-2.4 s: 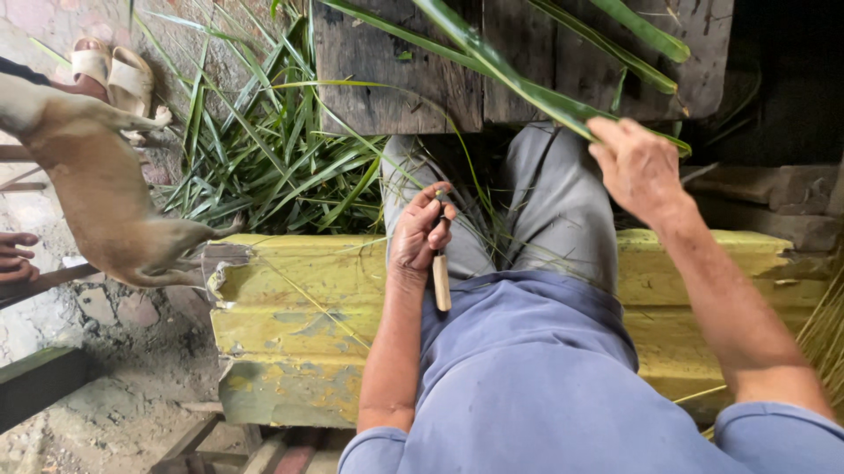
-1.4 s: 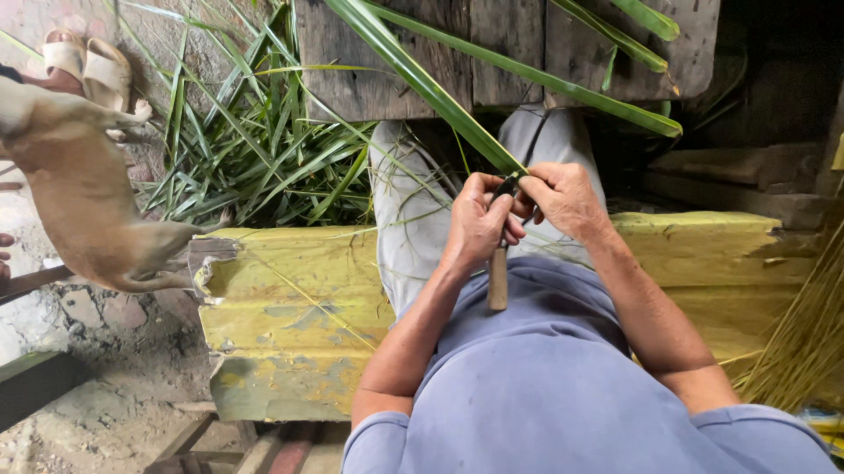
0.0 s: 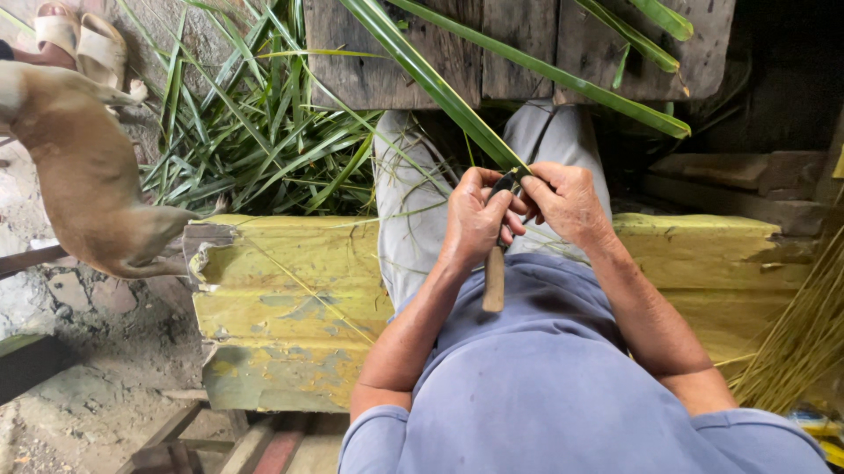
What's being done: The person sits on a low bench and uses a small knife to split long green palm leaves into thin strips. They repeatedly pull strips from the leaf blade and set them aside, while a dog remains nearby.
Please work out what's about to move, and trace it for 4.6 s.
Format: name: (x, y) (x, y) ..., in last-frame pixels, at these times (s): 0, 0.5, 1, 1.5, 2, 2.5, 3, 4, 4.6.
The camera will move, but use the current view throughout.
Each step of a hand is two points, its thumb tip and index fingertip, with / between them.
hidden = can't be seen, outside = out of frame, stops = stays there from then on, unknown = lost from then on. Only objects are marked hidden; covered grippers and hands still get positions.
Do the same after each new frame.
small knife with wooden handle: (496, 248) (497, 247) (496, 241) (471, 235) (470, 232) (507, 246) (450, 229) (328, 211) (386, 212)
long green palm leaf: (425, 76) (424, 76) (415, 78) (394, 98) (424, 136) (475, 162) (459, 179) (600, 76) (499, 167)
left hand: (508, 192)/(506, 180) (508, 192)/(506, 180) (510, 185)/(507, 173) (486, 178)/(479, 170) (468, 181)/(459, 178) (519, 203)/(513, 187) (446, 177)/(434, 169) (301, 187)/(288, 183) (367, 178)/(359, 174)
right hand: (526, 179)/(519, 187) (526, 179)/(518, 184) (524, 183)/(520, 201) (534, 199)/(526, 207) (580, 232)/(576, 198) (549, 221)/(538, 208) (584, 240)/(580, 223) (631, 119)/(616, 112) (622, 250)/(614, 228)

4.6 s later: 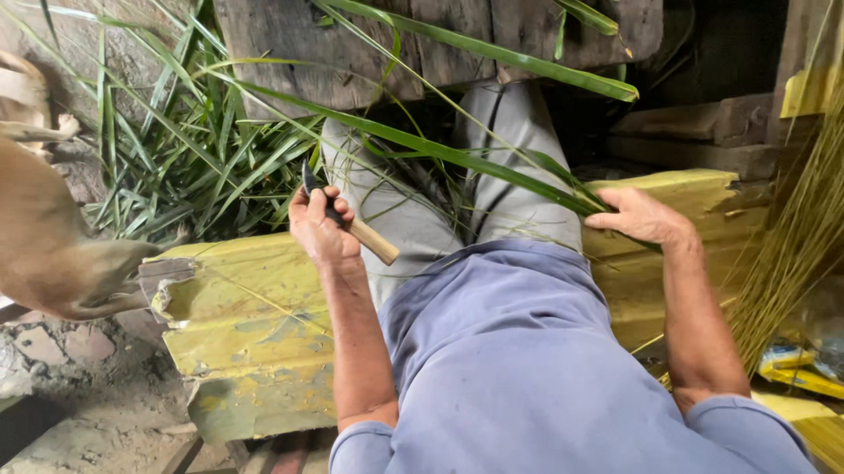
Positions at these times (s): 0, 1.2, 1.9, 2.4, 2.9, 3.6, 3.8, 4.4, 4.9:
small knife with wooden handle: (346, 221) (320, 233) (446, 241) (428, 240) (416, 242) (385, 189) (400, 238) (382, 240) (280, 237)
long green palm leaf: (455, 155) (438, 178) (423, 159) (434, 190) (439, 199) (456, 206) (462, 211) (470, 179) (336, 156)
thin yellow-green palm midrib: hidden hidden hidden hidden hidden hidden hidden (473, 149) (494, 104)
left hand: (319, 189)/(310, 186) (281, 204)/(270, 205) (446, 204)/(439, 189) (422, 198)/(414, 186) (410, 198)/(400, 191) (394, 190)/(383, 180) (398, 195)/(384, 183) (370, 180)/(361, 180) (215, 211)/(243, 206)
right hand: (587, 220)/(578, 199) (483, 190)/(479, 171) (484, 184)/(486, 169) (486, 220)/(478, 179) (480, 211)/(474, 209) (513, 223)/(507, 224) (514, 223)/(510, 227) (523, 202)/(512, 199) (540, 166)/(528, 152)

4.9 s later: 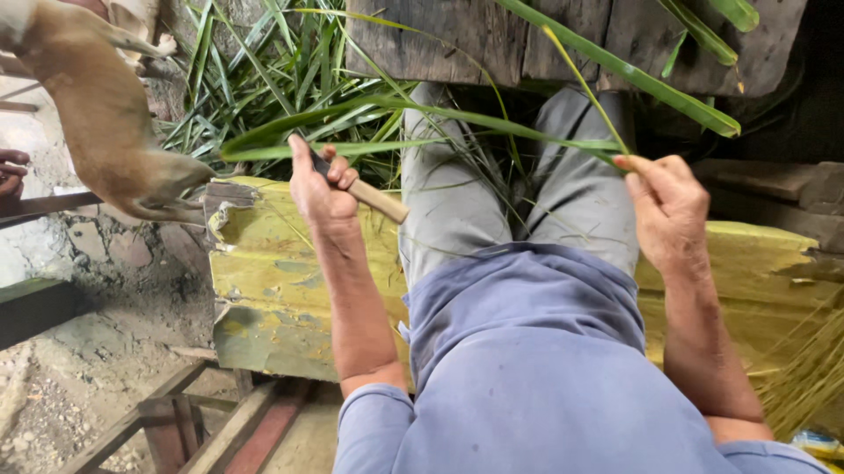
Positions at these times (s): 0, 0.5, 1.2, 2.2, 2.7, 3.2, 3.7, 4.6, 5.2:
small knife with wooden handle: (348, 183) (440, 229) (502, 253) (470, 233) (456, 215) (473, 231) (494, 255) (476, 234) (474, 232)
long green palm leaf: (429, 116) (498, 136) stops
thin yellow-green palm midrib: (593, 103) (515, 129) (499, 136) (514, 180) (515, 186) (527, 152) (507, 147) (516, 173) (538, 155)
left hand: (298, 142)/(324, 145) (451, 172)/(454, 167) (531, 202)/(541, 180) (479, 168)/(484, 146) (460, 156)/(460, 134) (481, 172)/(485, 143) (522, 201)/(533, 179) (496, 176)/(502, 153) (486, 173)/(489, 145)
right hand: (623, 175)/(615, 158) (558, 195)/(554, 192) (554, 191)/(554, 190) (560, 221)/(561, 226) (558, 226)/(559, 220) (567, 211)/(566, 209) (559, 208)/(553, 202) (566, 238)/(566, 231) (585, 228)/(581, 224)

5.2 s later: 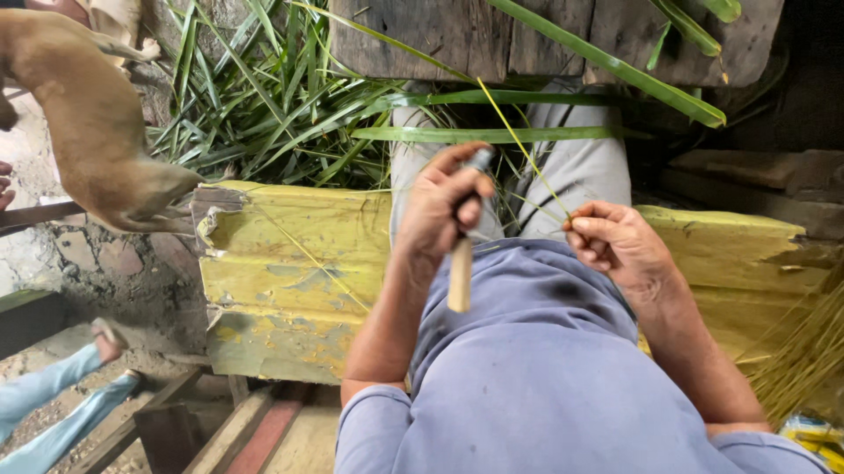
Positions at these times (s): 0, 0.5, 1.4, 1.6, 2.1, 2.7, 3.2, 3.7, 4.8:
small knife with wooden handle: (463, 230) (472, 236) (458, 232) (474, 235) (482, 239) (498, 253) (452, 214) (447, 210) (402, 197)
thin yellow-green palm midrib: (525, 151) (509, 173) (676, 198) (682, 192) (538, 86) (466, 94) (443, 113) (452, 91) (435, 140)
left hand: (473, 171)/(475, 143) (490, 180)/(490, 157) (487, 178)/(497, 158) (499, 185)/(509, 167) (500, 186)/(508, 166) (529, 202)/(538, 181) (460, 155)/(463, 131) (450, 151)/(447, 128) (400, 135)/(399, 110)
right hand: (574, 224)/(569, 220) (560, 233)/(559, 227) (557, 238)/(550, 232) (563, 202)/(554, 183) (571, 183)/(564, 183) (549, 197)/(546, 196) (559, 225)/(554, 221) (572, 210)/(564, 209) (588, 237)/(582, 242)

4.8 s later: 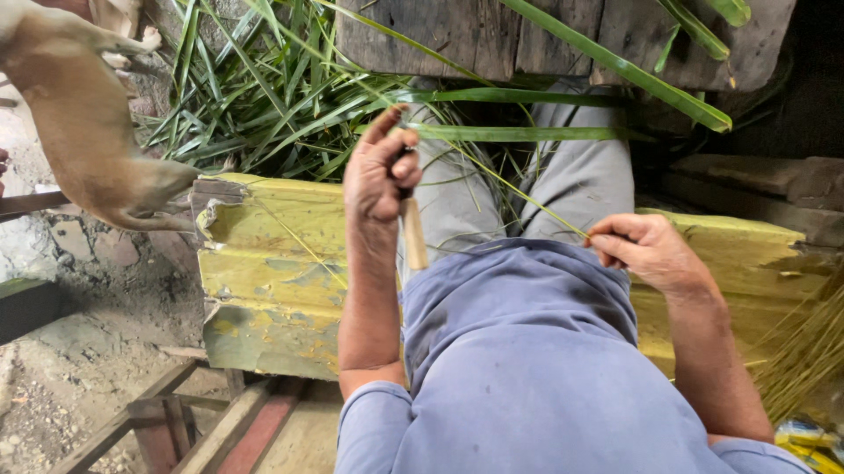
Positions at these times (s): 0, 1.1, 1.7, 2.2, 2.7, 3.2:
small knife with wooden handle: (406, 195) (442, 203) (482, 231) (410, 188) (490, 236) (432, 199)
thin yellow-green palm midrib: (442, 138) (475, 149) (456, 103) (476, 146) (498, 152) (532, 187)
left hand: (406, 132)/(406, 107) (446, 144)/(441, 127) (501, 174)/(503, 153) (409, 130)/(396, 114) (508, 182)/(510, 163) (435, 136)/(425, 117)
right hand: (592, 239)/(586, 244) (617, 243)/(609, 245) (550, 213)/(548, 208) (586, 228)/(585, 225) (560, 199)/(556, 205) (586, 220)/(586, 225)

